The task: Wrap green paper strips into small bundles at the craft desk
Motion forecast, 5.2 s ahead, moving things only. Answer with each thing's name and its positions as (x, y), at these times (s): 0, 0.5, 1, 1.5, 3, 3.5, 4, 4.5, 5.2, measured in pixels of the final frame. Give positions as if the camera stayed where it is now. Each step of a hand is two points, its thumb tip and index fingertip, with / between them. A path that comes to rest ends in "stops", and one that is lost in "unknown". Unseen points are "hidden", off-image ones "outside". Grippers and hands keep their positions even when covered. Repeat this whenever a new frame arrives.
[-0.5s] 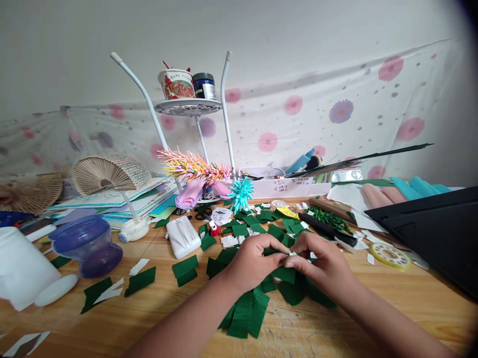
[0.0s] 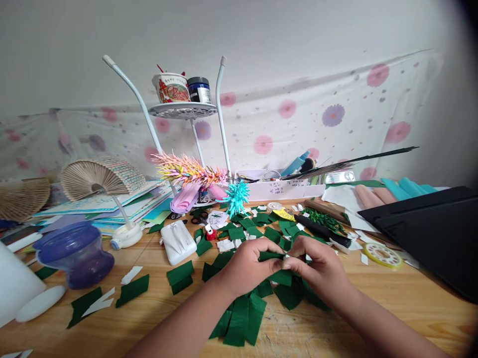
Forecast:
small green paper bundle with white tip: (282, 258) (273, 255) (273, 260) (269, 243) (281, 253) (282, 261) (285, 267) (285, 263) (282, 255)
left hand: (285, 262)/(285, 258) (273, 256)/(275, 254) (285, 268)/(284, 270) (274, 245)/(277, 246) (275, 249)/(283, 247) (278, 260)/(288, 261) (285, 272)/(288, 268) (285, 263)/(285, 264) (283, 253)/(283, 253)
right hand: (282, 259)/(296, 267) (282, 260)/(280, 262) (285, 277)/(276, 270) (292, 254)/(296, 258) (284, 266)/(294, 265) (279, 269)/(293, 261) (283, 277)/(295, 268) (282, 280)/(291, 268) (290, 253)/(290, 257)

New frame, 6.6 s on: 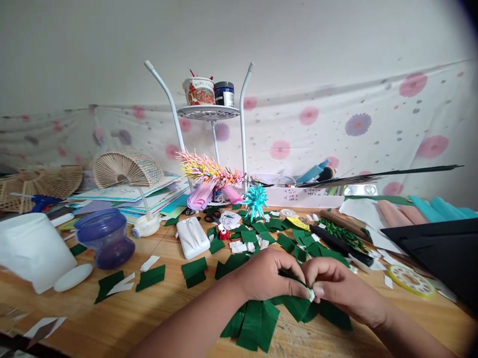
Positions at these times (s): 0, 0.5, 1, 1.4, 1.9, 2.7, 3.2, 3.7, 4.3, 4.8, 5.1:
small green paper bundle with white tip: (306, 292) (302, 282) (300, 267) (302, 270) (299, 265) (300, 259) (303, 271) (295, 268) (296, 262) (296, 263) (301, 265)
left hand: (314, 299)/(311, 294) (308, 287)/(301, 285) (299, 270)/(290, 275) (305, 275)/(299, 274) (297, 268)/(291, 270) (296, 261)/(288, 272) (303, 273)/(297, 286) (300, 273)/(304, 266) (294, 259)/(297, 267) (294, 268)/(295, 278) (298, 267)/(299, 269)
right hand: (312, 289)/(313, 294) (309, 285)/(312, 286) (305, 266)/(310, 273) (308, 271)/(313, 277) (303, 269)/(303, 273) (300, 267)/(313, 269) (292, 288)/(294, 257) (304, 275)/(295, 267) (306, 267)/(297, 259) (303, 269)/(300, 268) (302, 270)/(311, 286)

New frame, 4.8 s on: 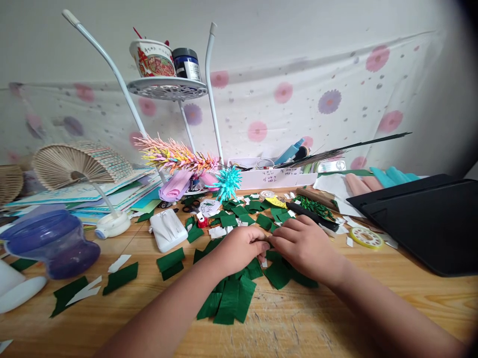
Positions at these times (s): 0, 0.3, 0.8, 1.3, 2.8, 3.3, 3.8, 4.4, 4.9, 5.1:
left hand: (267, 245)/(268, 254) (269, 244)/(271, 245) (262, 230)/(268, 220) (265, 243)/(271, 239) (263, 245)/(269, 244) (262, 246)/(269, 240) (265, 245)/(266, 244) (261, 243)/(266, 239) stops
right hand: (275, 245)/(273, 245) (273, 246)/(281, 260) (275, 240)/(275, 246) (271, 232)/(281, 251) (271, 245)/(271, 251) (270, 238)/(276, 254) (272, 243)/(268, 247) (268, 242)/(274, 254) (272, 243)/(273, 247) (268, 239)/(276, 255)

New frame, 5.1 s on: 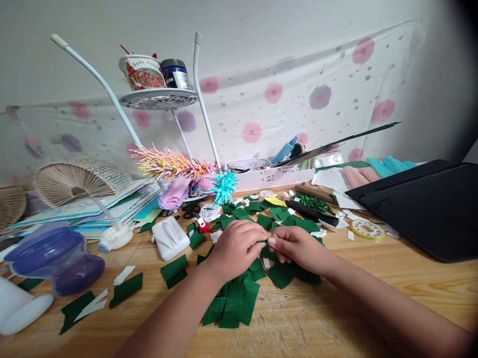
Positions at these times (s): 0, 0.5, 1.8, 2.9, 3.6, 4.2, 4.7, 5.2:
left hand: (263, 242)/(268, 242) (270, 253)/(273, 232) (265, 237)/(263, 256) (265, 237)/(261, 246) (268, 245)/(267, 247) (263, 244)/(267, 246) (263, 242)/(261, 250) (267, 249)/(261, 257)
right hand: (267, 240)/(277, 254) (271, 247)/(278, 255) (278, 244)/(271, 244) (275, 248)/(272, 237) (271, 238)/(282, 251) (274, 239)/(273, 241) (272, 248)/(267, 240) (269, 239)/(279, 250)

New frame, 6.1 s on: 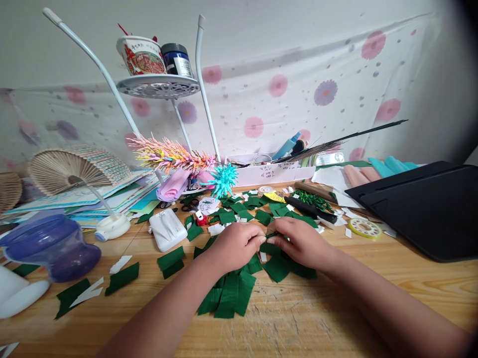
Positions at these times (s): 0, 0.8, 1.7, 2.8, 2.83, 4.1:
left hand: (262, 239)/(260, 248) (262, 238)/(261, 243) (265, 241)/(259, 248) (267, 238)/(266, 246) (267, 238)/(266, 245) (262, 232)/(262, 232)

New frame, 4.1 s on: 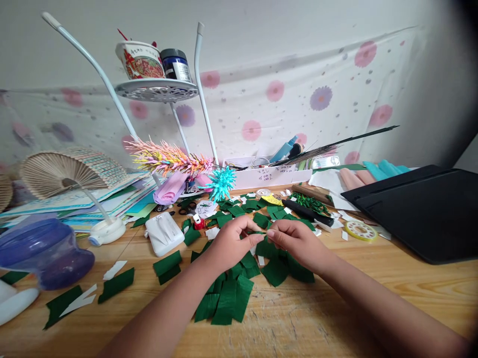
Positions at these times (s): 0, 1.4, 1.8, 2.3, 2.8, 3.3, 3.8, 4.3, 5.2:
small green paper bundle with white tip: (264, 234) (266, 241) (238, 222) (233, 218) (237, 218) (239, 222) (242, 227) stops
small white paper strip: hidden hidden hidden hidden hidden hidden (254, 230) (265, 232) (254, 226)
left hand: (260, 236)/(260, 235) (260, 242)/(259, 254) (241, 228)/(243, 214) (230, 225)/(238, 216) (235, 222)/(243, 218) (242, 222)/(245, 221) (244, 232)/(251, 222) (242, 227)/(250, 208) (251, 227)/(251, 230)
right hand: (266, 233)/(276, 247) (265, 243)/(268, 252) (283, 206)/(282, 211) (295, 214)/(288, 204) (273, 225)/(272, 226) (271, 226)/(269, 227) (264, 239)/(256, 225) (268, 230)/(271, 237) (269, 237)/(261, 223)

